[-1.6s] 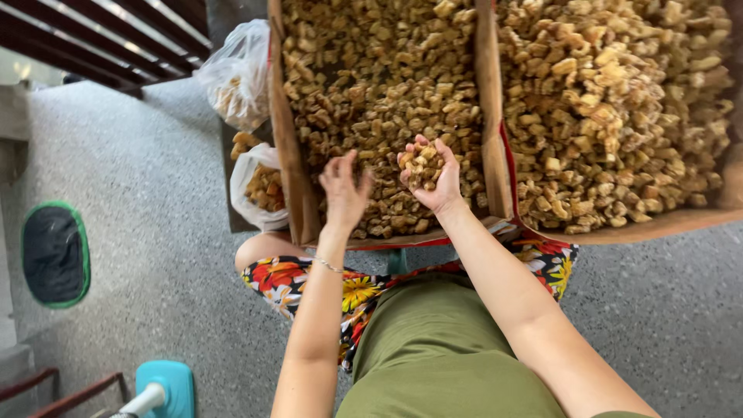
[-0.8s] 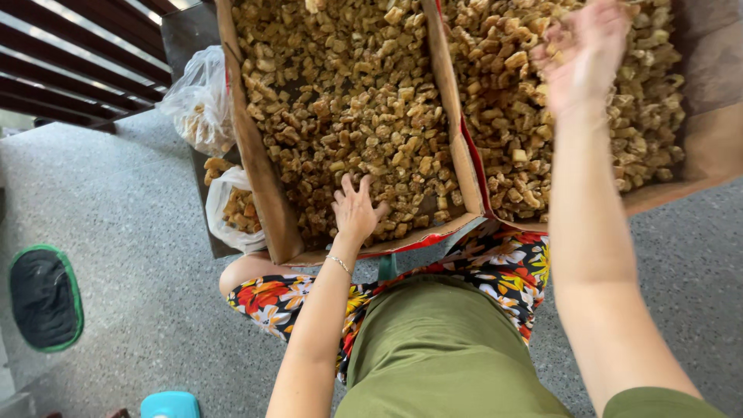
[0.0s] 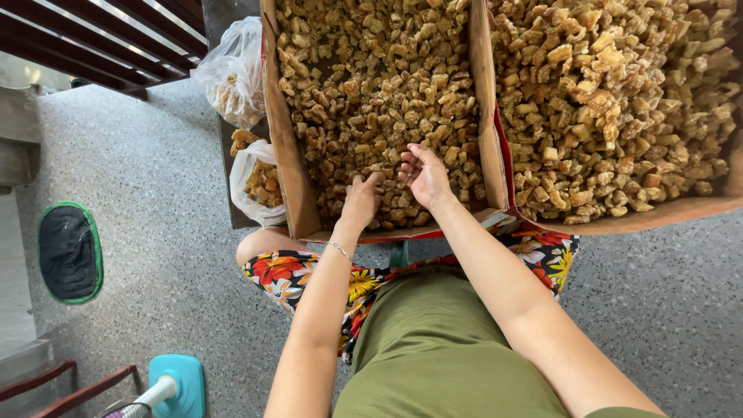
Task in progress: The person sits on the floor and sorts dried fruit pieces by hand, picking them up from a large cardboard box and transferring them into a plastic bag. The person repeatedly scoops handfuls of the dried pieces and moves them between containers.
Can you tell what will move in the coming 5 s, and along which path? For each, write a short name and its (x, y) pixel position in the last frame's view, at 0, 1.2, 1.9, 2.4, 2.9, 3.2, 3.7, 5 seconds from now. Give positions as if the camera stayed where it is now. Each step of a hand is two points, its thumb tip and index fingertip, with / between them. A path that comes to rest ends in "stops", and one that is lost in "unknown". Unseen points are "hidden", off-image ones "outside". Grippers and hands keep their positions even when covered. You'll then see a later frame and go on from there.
handful of dried fruit pieces: hidden (419, 160) (413, 160) (406, 168) (408, 170) (410, 167) (586, 100) hidden
left hand: (378, 200)/(382, 176) (382, 213)/(377, 182) (368, 178)/(371, 158) (381, 153)/(385, 130) (398, 146)/(404, 131) (340, 157)/(337, 145) (346, 174)/(336, 163) (372, 186)/(353, 171)
right hand: (415, 149)/(411, 147) (429, 140)/(417, 140) (439, 135)/(417, 132) (435, 134)/(401, 134) (429, 135)/(396, 140) (432, 133)/(411, 149) (636, 68)/(604, 75) (411, 172)/(407, 137)

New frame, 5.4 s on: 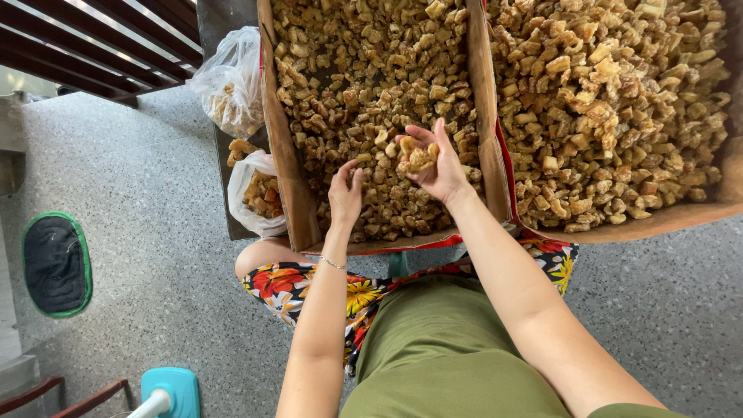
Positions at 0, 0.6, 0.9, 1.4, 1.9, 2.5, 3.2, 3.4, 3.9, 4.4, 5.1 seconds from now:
handful of dried fruit pieces: (417, 156) (404, 169) (395, 169) (391, 169) (407, 169) (397, 173) (397, 168) (408, 168) (406, 167) (422, 161) (414, 163)
left hand: (361, 170)/(356, 161) (398, 185)/(395, 167) (378, 166)/(375, 157) (381, 163)/(375, 160) (398, 177)/(392, 164) (390, 171)/(386, 162) (385, 160)/(384, 159) (392, 165)/(395, 150) (377, 158)/(374, 135) (376, 175)/(367, 152) (377, 195)/(372, 183)
right hand: (441, 122)/(411, 129) (429, 141)/(395, 145) (408, 151)/(384, 156) (403, 153)/(390, 158) (421, 144)/(396, 147) (410, 147)/(379, 154) (409, 147)/(390, 154) (424, 141)/(395, 146) (420, 147)/(394, 142) (442, 138)/(422, 138) (436, 141)/(415, 139)

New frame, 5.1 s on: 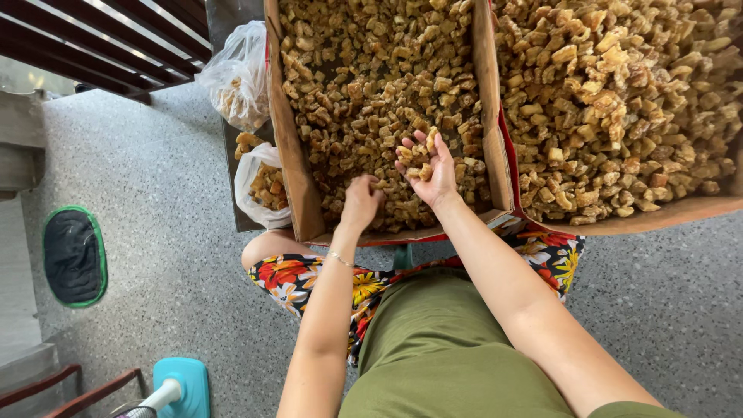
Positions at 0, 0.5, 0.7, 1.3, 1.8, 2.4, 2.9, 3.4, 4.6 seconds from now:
handful of dried fruit pieces: (417, 157) (412, 163) (410, 160) (410, 159) (596, 99) hidden hidden hidden hidden
left hand: (381, 189)/(376, 177) (402, 153)/(401, 141) (398, 153)/(398, 134) (367, 149)/(365, 132) (376, 178)/(374, 165) (446, 210)/(453, 178) (367, 161)/(364, 157) (382, 145)/(382, 136) (392, 144)/(392, 138)
right hand: (439, 135)/(418, 132) (422, 135)/(401, 135) (425, 137)/(405, 136) (425, 135)/(406, 132) (634, 73)/(603, 80) (494, 113)/(491, 100) (432, 132)/(425, 130) (436, 134)/(403, 138) (431, 134)/(399, 135)

